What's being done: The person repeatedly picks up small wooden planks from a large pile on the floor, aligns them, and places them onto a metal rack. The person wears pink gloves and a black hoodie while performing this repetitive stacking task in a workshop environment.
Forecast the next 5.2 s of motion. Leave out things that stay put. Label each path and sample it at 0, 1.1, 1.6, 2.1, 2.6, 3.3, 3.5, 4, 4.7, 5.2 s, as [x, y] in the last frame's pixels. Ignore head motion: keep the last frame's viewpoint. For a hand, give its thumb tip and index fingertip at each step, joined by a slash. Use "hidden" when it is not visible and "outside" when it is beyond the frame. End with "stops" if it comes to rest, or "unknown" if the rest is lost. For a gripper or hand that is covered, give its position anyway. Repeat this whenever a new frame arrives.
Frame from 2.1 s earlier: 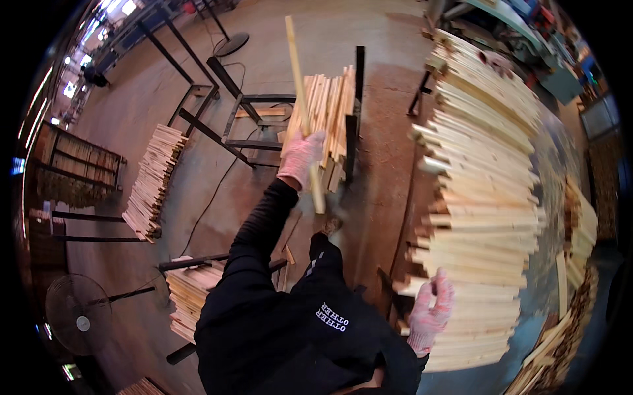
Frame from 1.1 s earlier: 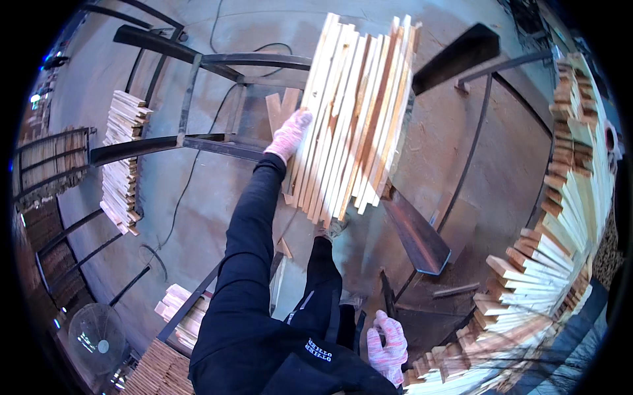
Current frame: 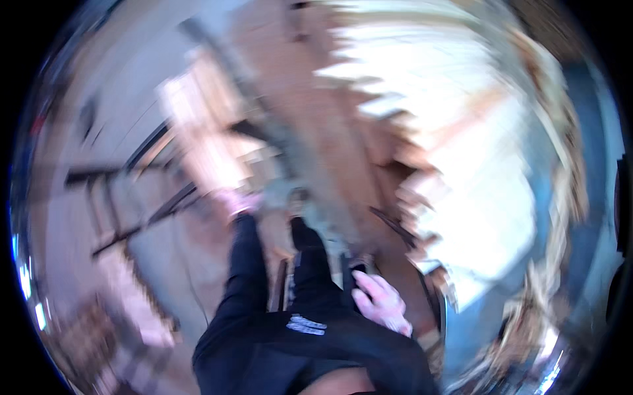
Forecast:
long tan wooden plank: hidden [546, 295] [541, 269] [500, 314] [528, 325] [528, 325] [528, 325] hidden hidden hidden
armful of loose wooden planks: hidden [523, 306] [523, 306] [523, 306] [513, 319] [510, 311] [507, 316] [500, 314] [499, 324] [503, 318]
wide knotty wooden plank: hidden hidden hidden hidden hidden hidden hidden hidden [509, 321] [524, 285]
yellowish wooden plank: hidden hidden hidden hidden hidden hidden hidden [529, 316] [528, 296] [528, 296]
left hand: [236, 174]/[246, 173] [530, 264]/[544, 258] [519, 284]/[523, 272] [493, 325]/[498, 318] [540, 335]/[548, 328] [530, 335]/[540, 319] [516, 342]/[527, 325] [490, 339]/[497, 321] [483, 335]/[489, 317] [513, 295]/[505, 294]
right hand: [364, 293]/[367, 276] [469, 342]/[474, 338] [497, 363]/[501, 369] [495, 354]/[502, 357] [491, 358]/[494, 351] [499, 319]/[503, 312] [495, 331]/[496, 323] [498, 340]/[494, 329] [497, 337]/[498, 340] [498, 316]/[509, 320]

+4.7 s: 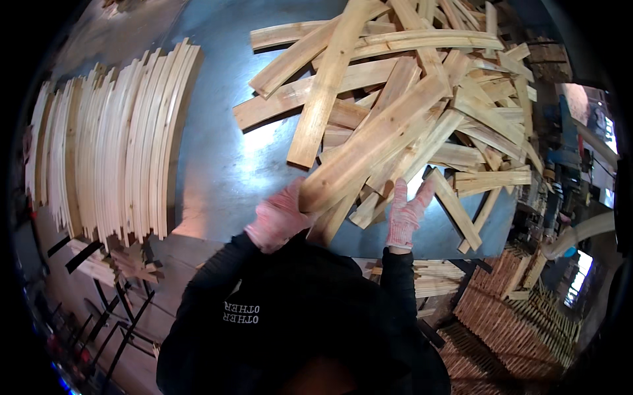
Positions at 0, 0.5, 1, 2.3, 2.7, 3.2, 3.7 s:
armful of loose wooden planks: [396, 153] [392, 139] [408, 125] [408, 125] [408, 125] hidden hidden
wide knotty wooden plank: [374, 141] [284, 86] [280, 130] [242, 111] [229, 105] [224, 107] [217, 112]
yellowish wooden plank: [329, 79] [329, 79] [323, 81] [261, 92] hidden hidden hidden
red-streaked wooden plank: hidden hidden [377, 113] [311, 123] [248, 106] [237, 104] [230, 111]
small bunch of wooden planks: hidden hidden [378, 38] [378, 38] [378, 38] [347, 36] [347, 56]
left hand: [314, 215]/[305, 180] [265, 124]/[285, 130] [265, 176]/[279, 166] [245, 173]/[238, 160] [232, 167]/[244, 156] [227, 163]/[244, 158] [227, 162]/[229, 152]
right hand: [396, 181]/[422, 177] [335, 157]/[385, 136] [293, 92]/[332, 65] [300, 119]/[326, 106] [316, 49]/[361, 55] [352, 20]/[360, 28] [336, 36]/[350, 43]

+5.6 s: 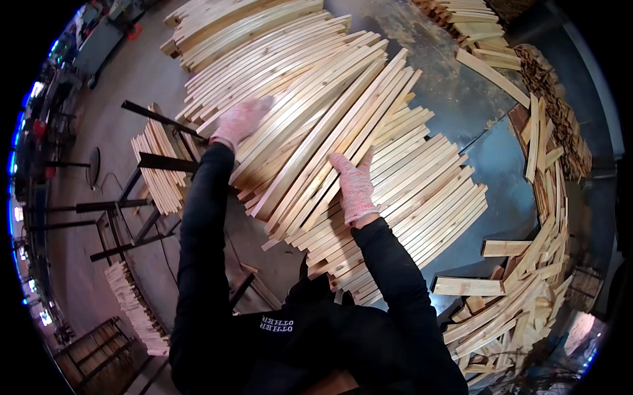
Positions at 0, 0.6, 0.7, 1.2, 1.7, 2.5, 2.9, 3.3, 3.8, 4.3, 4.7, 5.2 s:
wide knotty wooden plank: [297, 114] [306, 90] [311, 85] hidden hidden hidden hidden hidden hidden hidden hidden hidden
red-streaked wooden plank: [316, 128] [316, 104] [319, 100] hidden hidden hidden hidden hidden hidden hidden hidden hidden
small bunch of wooden planks: [346, 148] [328, 122] [331, 119] hidden hidden hidden hidden hidden hidden hidden hidden hidden
long knotty wooden plank: hidden [537, 255] [537, 255] [535, 271] [487, 271] [459, 253] [467, 264] [464, 228] [439, 223] stops
tan wooden plank: hidden hidden hidden [514, 313] [499, 318] [464, 333] [455, 275] [453, 249] [451, 257] hidden hidden hidden
wide pale wooden plank: hidden hidden hidden hidden [520, 319] [520, 319] [520, 319] [508, 302] [476, 323] [473, 295] [472, 291] [463, 299]
pale wooden plank: hidden hidden hidden hidden hidden hidden hidden [507, 323] [507, 323] [507, 323] [506, 325] [467, 315]
left hand: [292, 116]/[281, 110] [283, 97]/[271, 76] [282, 95]/[266, 72] [441, 281]/[445, 267] [469, 275]/[464, 267] [431, 263]/[428, 250] [431, 294]/[427, 273] [419, 267]/[420, 243] [446, 302]/[446, 284] [450, 311]/[452, 292] [449, 311]/[446, 298] [449, 307]/[444, 298]
right hand: [332, 156]/[371, 150] [292, 134]/[335, 135] [294, 137]/[330, 135] [506, 279]/[511, 282] [472, 328]/[490, 325] [504, 322]/[502, 323] [499, 277]/[515, 268] [501, 321]/[516, 316] [492, 310]/[485, 296] [461, 310]/[477, 307] [474, 318]/[489, 319] [461, 336]/[474, 334]

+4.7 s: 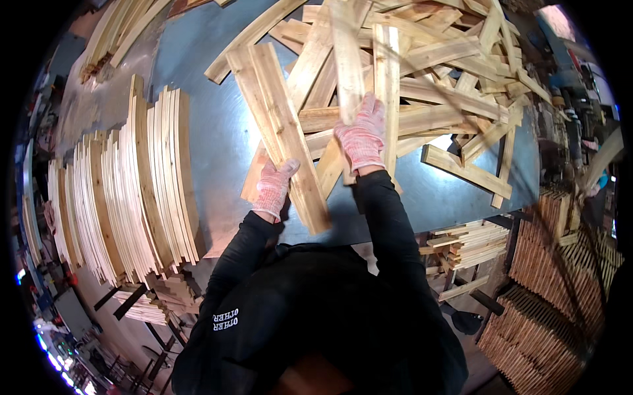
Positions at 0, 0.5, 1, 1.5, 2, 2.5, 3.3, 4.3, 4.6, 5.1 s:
wide pale wooden plank: [265, 123] [278, 138] [290, 159] [215, 132] [217, 135] [221, 131] [227, 162] [236, 158] [234, 156] [198, 172]
brownish wooden plank: [288, 136] [290, 141] [293, 155] [220, 132] [227, 133] [232, 131] hidden hidden hidden hidden
pale wooden plank: [349, 79] [294, 142] [307, 156] [226, 131] [220, 134] [219, 133] hidden hidden hidden hidden
whitish wooden plank: [388, 99] [391, 107] [316, 156] [233, 130] [217, 134] [215, 134] hidden hidden hidden hidden
yellowish wooden plank: [468, 171] [468, 171] [461, 174] [487, 176] [245, 130] [240, 130] hidden hidden hidden hidden
long pale wooden plank: hidden hidden [289, 94] [289, 94] [289, 94] [287, 86] [218, 152] [235, 161] [249, 150] hidden
golden wooden plank: hidden [359, 107] [359, 107] [359, 107] [359, 107] [359, 107] [287, 126] [249, 151] [258, 147] [270, 156]
pinkish wooden plank: hidden hidden hidden hidden hidden hidden hidden [264, 139] [271, 138] [285, 144]
left hand: [293, 160]/[287, 152] [292, 156]/[290, 153] [297, 169]/[294, 157] [231, 149]/[206, 140] [226, 163]/[203, 155] [241, 182]/[206, 157] [236, 196]/[209, 169] [227, 192]/[245, 190] [235, 184]/[232, 187] [209, 212]/[199, 194]
right hand: [336, 124]/[364, 98] [352, 154]/[377, 129] [470, 185]/[477, 169] [496, 191]/[507, 165] [239, 121]/[259, 127] [255, 143]/[289, 122] [280, 151]/[292, 129] [254, 169]/[261, 149] [263, 173]/[266, 155] [280, 179]/[280, 164]

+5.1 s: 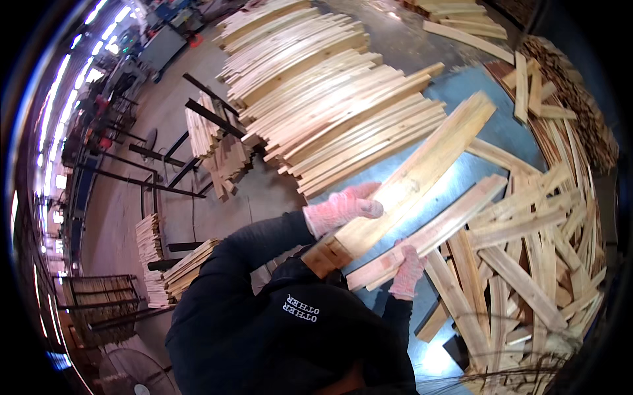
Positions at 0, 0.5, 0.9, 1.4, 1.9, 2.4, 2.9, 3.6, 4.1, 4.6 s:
wide pale wooden plank: [405, 183] [309, 84] [308, 82] [321, 74] [321, 74] hidden hidden hidden hidden hidden
golden wooden plank: [425, 232] [434, 213] [433, 216] [428, 216] [437, 207] [446, 32] [459, 26] [475, 41] hidden hidden
pinkish wooden plank: [435, 237] [444, 222] [451, 223] [460, 224] [471, 225] [476, 214] [465, 181] [466, 183] [431, 197] [398, 190]
light knotty wooden plank: hidden hidden hidden hidden hidden hidden hidden [508, 189] [434, 200] [401, 197]
brown-striped wooden plank: [461, 302] [461, 302] [461, 302] [461, 302] [461, 302] [461, 302] [461, 302] [461, 302] [448, 302] [449, 246]
left hand: [375, 207]/[373, 182] [287, 102]/[282, 80] [287, 103]/[277, 81] [309, 142]/[311, 103] [390, 244]/[404, 247] [409, 48]/[398, 42] [440, 23]/[436, 12] [458, 192]/[446, 164] [434, 205]/[426, 196] [391, 209]/[382, 193]
right hand: [406, 247]/[415, 239] [416, 226]/[430, 227] [448, 219]/[464, 226] [431, 222]/[431, 219] [473, 235]/[460, 227] [453, 237]/[456, 229] [422, 213]/[433, 211] [483, 203]/[500, 205] [432, 304]/[460, 288] [438, 289]/[462, 273]

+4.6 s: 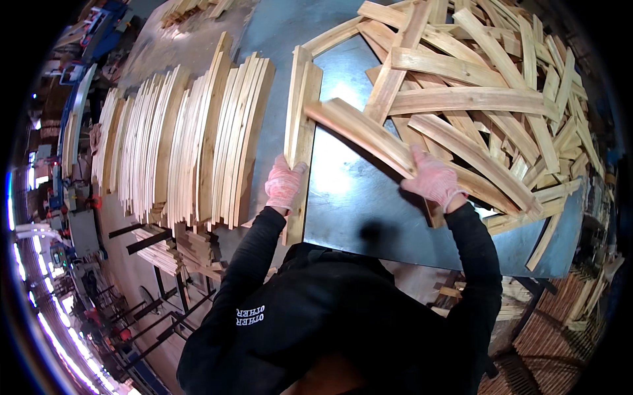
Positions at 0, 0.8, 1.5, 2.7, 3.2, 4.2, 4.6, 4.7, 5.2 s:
pinkish wooden plank: [295, 143] [293, 134] [279, 128] [280, 132] [283, 149] [290, 183] [288, 157] [282, 151] [283, 149]
light knotty wooden plank: [303, 146] [299, 137] [286, 132] [287, 136] [290, 151] [297, 183] [294, 157] [289, 152] [289, 150]
brown-striped wooden plank: [371, 140] [307, 140] [294, 136] [295, 140] [299, 155] [307, 185] [297, 159] [291, 154] [291, 151]
orange-brown wooden plank: [435, 163] [449, 180] [449, 187] [451, 211] [492, 318] hidden hidden hidden hidden
light tan wooden plank: [394, 69] [394, 69] [344, 120] [303, 146] [309, 161] [321, 189] [296, 163] [285, 159] [284, 154]
pale yellow wooden plank: hidden hidden hidden hidden hidden [484, 153] [452, 129] [455, 126] [313, 139]
left hand: [304, 163]/[288, 158] [316, 163]/[277, 141] [301, 164]/[265, 141] [301, 170]/[266, 142] [324, 191]/[318, 182] [320, 205]/[280, 193] [307, 197]/[273, 174] [305, 196]/[270, 172] [308, 193]/[271, 166]
right hand: [405, 180]/[413, 147] [420, 188]/[428, 154] [316, 153]/[341, 130] [461, 240]/[471, 222] [485, 314]/[486, 313] [511, 266]/[527, 256] [473, 148]/[477, 105] [484, 140]/[483, 105] [317, 153]/[326, 151]

